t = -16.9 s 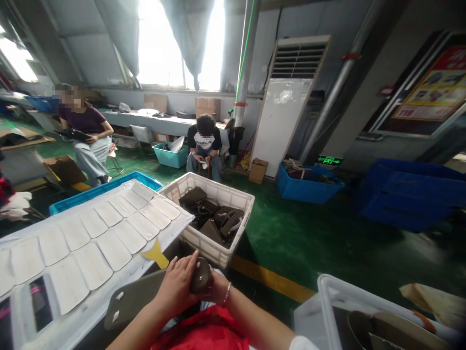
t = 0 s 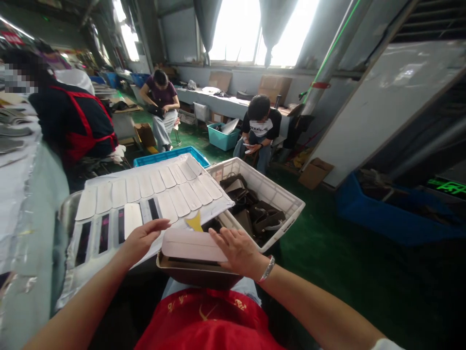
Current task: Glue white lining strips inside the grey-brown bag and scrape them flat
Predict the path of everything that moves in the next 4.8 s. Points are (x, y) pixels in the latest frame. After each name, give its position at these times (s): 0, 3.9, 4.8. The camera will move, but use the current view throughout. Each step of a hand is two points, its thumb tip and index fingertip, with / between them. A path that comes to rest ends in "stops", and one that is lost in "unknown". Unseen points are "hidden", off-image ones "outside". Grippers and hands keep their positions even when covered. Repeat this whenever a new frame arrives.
grey-brown bag with tan rim: (198, 272) (212, 244) (203, 256)
white lining strip: (195, 246) (212, 253) (203, 257)
left hand: (164, 230)/(169, 224) (216, 268)/(223, 259) unknown

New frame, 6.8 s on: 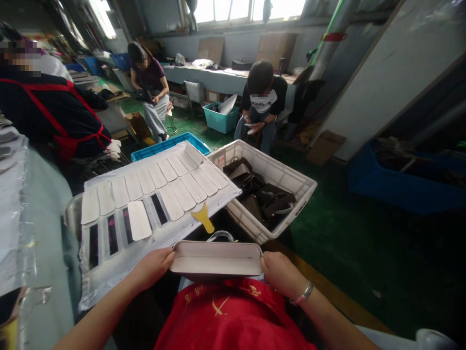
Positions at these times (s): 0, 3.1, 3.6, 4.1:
left hand: (175, 252)/(172, 265) (253, 245)/(256, 242) (256, 250)/(257, 251) (252, 247)/(252, 251)
right hand: (261, 257)/(264, 274) (265, 266)/(270, 279) (266, 263)/(268, 269) (257, 257)/(264, 269)

